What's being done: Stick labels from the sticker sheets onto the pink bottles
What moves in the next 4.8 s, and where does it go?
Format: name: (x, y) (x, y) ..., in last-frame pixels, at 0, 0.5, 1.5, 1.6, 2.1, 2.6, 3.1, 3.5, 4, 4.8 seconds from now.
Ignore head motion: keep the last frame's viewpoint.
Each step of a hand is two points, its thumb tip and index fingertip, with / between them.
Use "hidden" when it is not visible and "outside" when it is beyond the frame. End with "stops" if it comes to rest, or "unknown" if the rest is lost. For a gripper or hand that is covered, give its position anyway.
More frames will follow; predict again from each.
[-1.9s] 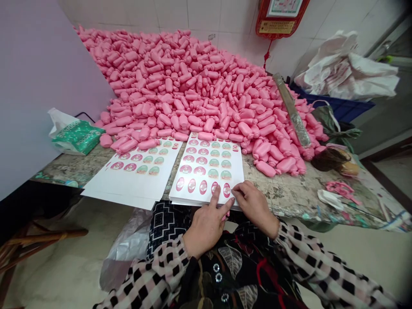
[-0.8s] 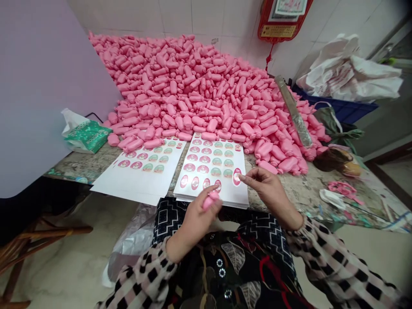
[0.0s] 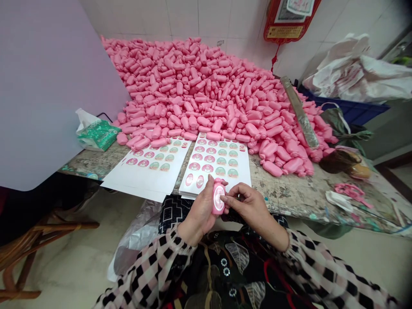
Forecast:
pink bottle: (218, 197) (221, 207) hidden hidden hidden hidden hidden hidden hidden hidden
pink bottle: (272, 168) (272, 168) (264, 171) (242, 179) (208, 196) (220, 206) (221, 207) (221, 208) (222, 206) (208, 195)
oval pink sticker: (219, 198) (222, 210) hidden hidden hidden hidden hidden hidden hidden hidden
oval pink sticker: (222, 184) (222, 184) (222, 184) (222, 184) (222, 184) (222, 184) (222, 184) (222, 184) (222, 184) (213, 192)
small metal tweezers: hidden (237, 194) hidden hidden (236, 186) (230, 183) hidden hidden hidden hidden
left hand: (213, 177)/(227, 184) (233, 205)/(229, 197) (165, 247)/(168, 247) (181, 225)/(185, 218) (219, 202)/(218, 196) (219, 211)/(228, 195) (219, 210)/(229, 193) (218, 211)/(229, 192) (218, 212)/(229, 191) (204, 176)/(217, 180)
right hand: (225, 197)/(228, 200) (227, 197)/(230, 195) (263, 175)/(264, 167) (247, 182)/(246, 171) (234, 187)/(231, 187) (231, 181)/(232, 184) (231, 186)/(230, 188) (228, 185)/(230, 188) (226, 181)/(230, 185) (223, 189)/(226, 193)

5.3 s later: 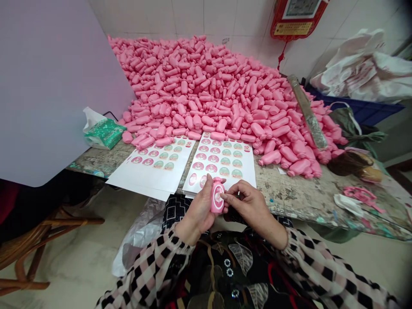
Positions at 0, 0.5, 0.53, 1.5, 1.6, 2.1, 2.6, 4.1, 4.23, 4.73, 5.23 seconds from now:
pink bottle: (270, 158) (270, 158) (270, 158) (267, 156) (248, 174) (205, 195) (216, 203) (215, 206) (210, 210) (204, 194) (207, 197)
oval pink sticker: (215, 183) (215, 183) (215, 183) (215, 183) (215, 183) (215, 183) (215, 183) (216, 174) (220, 173) (207, 194) (209, 199)
small metal tweezers: hidden (239, 194) (238, 192) hidden hidden (228, 180) hidden hidden hidden hidden hidden
left hand: (212, 176)/(226, 181) (232, 200)/(225, 186) (233, 202)/(225, 186) (165, 247)/(167, 253) (185, 224)/(188, 221) (216, 200)/(214, 193) (214, 207)/(220, 191) (213, 207)/(222, 192) (215, 211)/(218, 193) (198, 176)/(214, 183) (206, 180)/(217, 184)
right hand: (225, 195)/(229, 199) (229, 196)/(231, 193) (228, 196)/(230, 192) (261, 162)/(262, 152) (247, 168)/(247, 157) (227, 181)/(224, 180) (223, 179)/(223, 180) (220, 171)/(225, 175) (223, 170)/(229, 173) (212, 191)/(218, 194) (215, 193)/(219, 197)

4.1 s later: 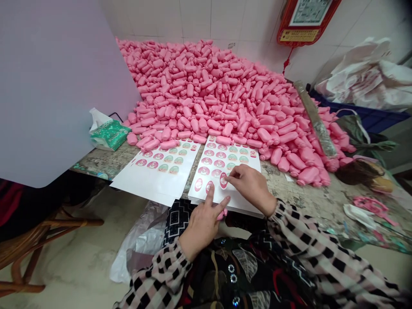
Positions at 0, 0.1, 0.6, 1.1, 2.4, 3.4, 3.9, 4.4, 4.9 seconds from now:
pink bottle: (221, 214) (218, 219) (213, 205) (218, 207) hidden hidden hidden hidden hidden
pink bottle: (308, 175) (308, 175) (308, 175) (308, 175) (318, 175) (211, 208) stops
oval pink sticker: (223, 180) (227, 179) (216, 202) (217, 207) hidden hidden hidden hidden hidden
left hand: (220, 215)/(229, 199) (222, 220)/(226, 200) (206, 183)/(222, 190) (215, 187)/(225, 191) unknown
right hand: (227, 177)/(232, 181) (231, 176)/(236, 180) (221, 199)/(227, 202) (224, 201)/(227, 204) (299, 181)/(296, 176) (219, 183)/(219, 184) (218, 185)/(219, 188) (214, 186)/(216, 190) (214, 179)/(218, 182)

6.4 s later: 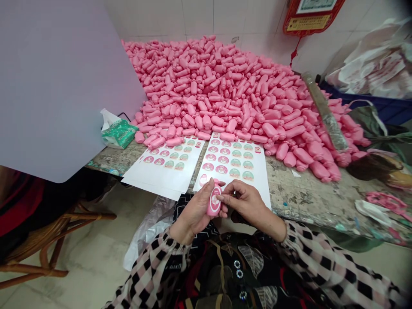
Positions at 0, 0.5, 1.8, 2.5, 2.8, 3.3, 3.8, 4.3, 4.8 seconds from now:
pink bottle: (214, 201) (216, 198) (212, 196) (205, 189) (208, 192) (203, 190) (208, 190) (213, 191) (216, 198)
oval pink sticker: (216, 199) (217, 198) (220, 198) (226, 186) (223, 183) (219, 184) (226, 191) (231, 193) (223, 198)
small metal tweezers: hidden hidden hidden (237, 186) (234, 186) (230, 187) (239, 184) (229, 193) (234, 191)
left hand: (213, 181)/(225, 184) (214, 179)/(224, 184) (208, 176)/(220, 181) (224, 193)/(208, 181) (223, 191)/(209, 182) (221, 188)/(205, 181) (224, 194)/(210, 183) (227, 198)/(220, 182) (206, 180)/(218, 183)
right hand: (221, 196)/(225, 199) (222, 195)/(226, 198) (225, 193)/(231, 196) (234, 185)/(237, 189) (235, 186)/(232, 187) (232, 190)/(228, 189) (237, 188)/(235, 183) (238, 193)/(235, 197) (227, 194)/(229, 198)

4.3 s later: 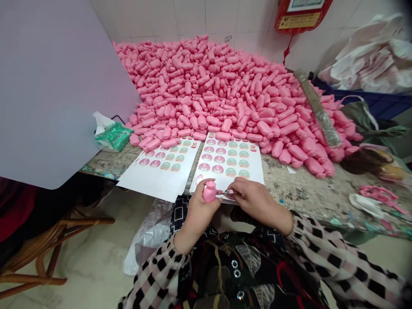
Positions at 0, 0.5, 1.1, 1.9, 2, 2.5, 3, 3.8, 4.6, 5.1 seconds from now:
pink bottle: (209, 191) (212, 198) (213, 197) (215, 198) (215, 198) (215, 198) (213, 201) (194, 221) hidden hidden
oval pink sticker: (227, 192) (219, 198) (216, 200) (217, 201) (218, 201) (216, 203) (214, 203) (194, 223) hidden hidden
small metal tweezers: (225, 192) (229, 191) hidden hidden hidden (225, 198) (228, 200) (228, 202) hidden hidden
left hand: (223, 198)/(215, 182) (201, 181)/(214, 183) (203, 181)/(215, 183) (206, 184)/(217, 183) (206, 184)/(217, 183) (211, 189)/(219, 187) (207, 183)/(216, 187) (206, 220)/(200, 205) unknown
right hand: (234, 192)/(231, 197) (222, 194)/(224, 198) (216, 198)/(221, 201) (217, 199)/(223, 202) (217, 199)/(224, 202) (217, 204)/(224, 205) (216, 201)/(224, 201) (220, 203)/(223, 204) (273, 151)/(279, 146) (276, 148)/(282, 144)

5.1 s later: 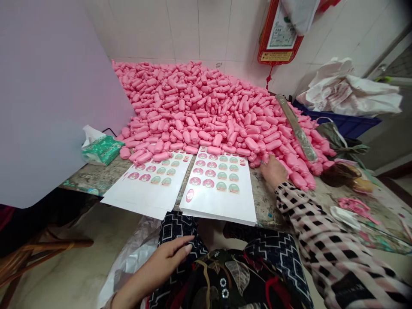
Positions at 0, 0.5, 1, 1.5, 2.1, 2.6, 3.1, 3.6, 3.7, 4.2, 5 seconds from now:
pink bottle: (266, 159) (196, 228) (190, 219) (192, 220) (193, 219) (194, 219) (195, 220) (175, 224) (165, 217) (189, 214) (190, 214)
oval pink sticker: (190, 196) (190, 196) (190, 196) (190, 196) (190, 196) (190, 196) (189, 192) (196, 192) (195, 194) (193, 213) (194, 218)
left hand: (192, 248)/(196, 240) (195, 210)/(198, 205) (196, 220)/(194, 201) (196, 219)/(197, 201) (196, 218)/(198, 201) (196, 218)/(198, 199) (197, 219)/(197, 200) (188, 220)/(181, 204) (176, 212)/(179, 205) (187, 193)/(198, 196) (199, 202)/(198, 199)
right hand: (263, 163)/(268, 159) (204, 234)/(194, 216) (199, 189)/(199, 190) (198, 190)/(200, 192) (198, 193)/(199, 196) (193, 192)/(198, 194) (190, 190)/(195, 189) (199, 189)/(205, 191) (199, 192)/(205, 194) (197, 207)/(203, 208) (201, 211)/(205, 212)

